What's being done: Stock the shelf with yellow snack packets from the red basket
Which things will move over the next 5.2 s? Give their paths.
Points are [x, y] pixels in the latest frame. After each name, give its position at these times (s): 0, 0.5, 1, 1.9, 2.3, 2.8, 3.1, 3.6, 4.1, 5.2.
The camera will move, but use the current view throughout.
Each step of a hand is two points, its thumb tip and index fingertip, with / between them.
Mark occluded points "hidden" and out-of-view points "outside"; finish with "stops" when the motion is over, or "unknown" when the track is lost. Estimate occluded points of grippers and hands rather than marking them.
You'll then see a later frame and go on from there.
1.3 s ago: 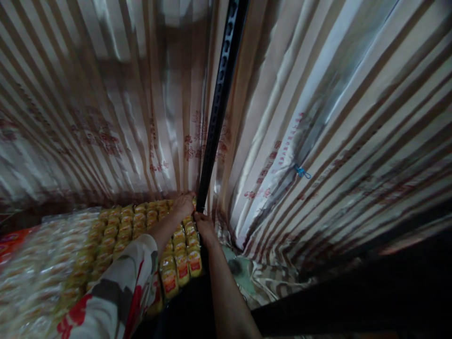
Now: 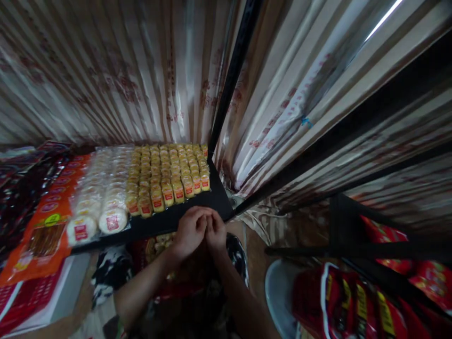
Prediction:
yellow snack packet: hidden hidden hidden [191, 224] [203, 186] [212, 146] [211, 146] [210, 149] [210, 149] [207, 153]
left hand: [203, 216]/[213, 216] [182, 270]/[186, 262] [177, 263]/[178, 255] [191, 221]/[188, 221] [205, 182]/[202, 179] [211, 142]/[210, 141] [211, 146]/[211, 141] [208, 150]/[208, 149] [207, 148]/[209, 147] [196, 238]/[202, 229]
right hand: [208, 215]/[203, 212] [184, 267]/[179, 263] [188, 252]/[181, 252] [196, 233]/[193, 223] [206, 191]/[204, 184] [222, 156]/[222, 149] [218, 155]/[215, 150] [215, 153]/[208, 156] [214, 153]/[206, 159] [202, 227]/[193, 230]

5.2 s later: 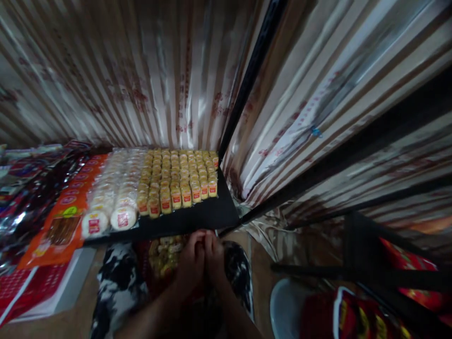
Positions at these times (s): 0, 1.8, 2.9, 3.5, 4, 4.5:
yellow snack packet: hidden hidden [210, 193] [223, 160] [220, 161] [219, 166]
left hand: [201, 244]/[207, 235] [176, 251]/[175, 251] [208, 192]/[209, 188] [224, 158]/[223, 152] [219, 161]/[221, 157] [218, 161]/[220, 163]
right hand: [207, 233]/[198, 235] [191, 248]/[184, 240] [219, 200]/[221, 191] [233, 167]/[229, 162] [225, 167]/[217, 168] [226, 166]/[217, 170]

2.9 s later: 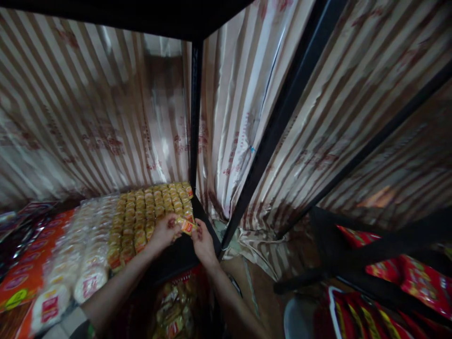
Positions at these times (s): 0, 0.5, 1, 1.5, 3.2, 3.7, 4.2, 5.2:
yellow snack packet: [185, 224] [194, 189] [192, 190] stops
left hand: [180, 225]/[181, 220] [192, 187]/[192, 181] [190, 190]/[192, 186] [190, 191]/[192, 191] [143, 329]/[145, 318] [145, 326]/[151, 309] [164, 322]/[169, 300] [180, 254]/[181, 240]
right hand: [193, 230]/[194, 220] [201, 194]/[198, 190] [196, 195]/[190, 197] [196, 194]/[190, 199] unknown

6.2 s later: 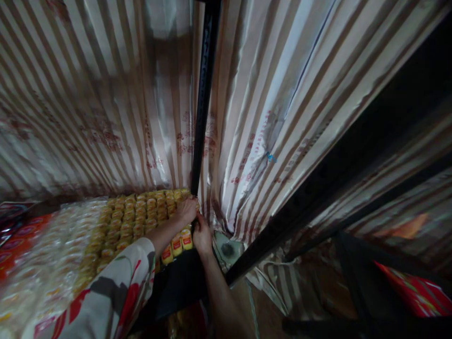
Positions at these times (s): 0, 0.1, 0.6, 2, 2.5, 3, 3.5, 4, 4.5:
yellow snack packet: hidden hidden hidden hidden hidden outside [163, 337] [195, 230] [200, 220]
right hand: [198, 224]/[194, 212] [198, 223]/[193, 211] [196, 224]/[189, 214] outside unknown

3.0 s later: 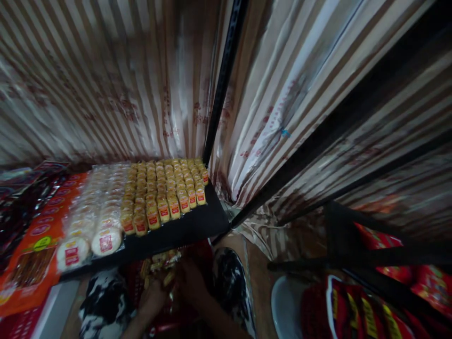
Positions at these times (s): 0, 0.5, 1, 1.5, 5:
yellow snack packet: [169, 279] [191, 249] [212, 187] [214, 183] [207, 183]
right hand: [178, 280]/[173, 264] [197, 254]/[194, 246] [215, 201]/[220, 189] [213, 193]/[214, 182] [166, 260]/[162, 262]

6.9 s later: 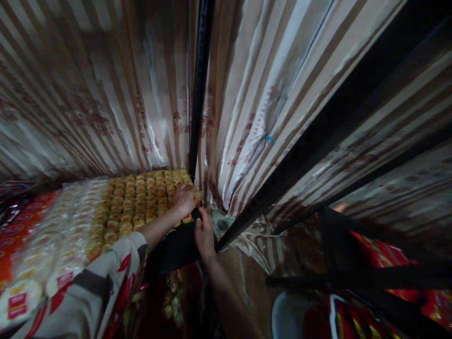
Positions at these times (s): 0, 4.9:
right hand: [200, 220]/[199, 207] [159, 295]/[156, 293]

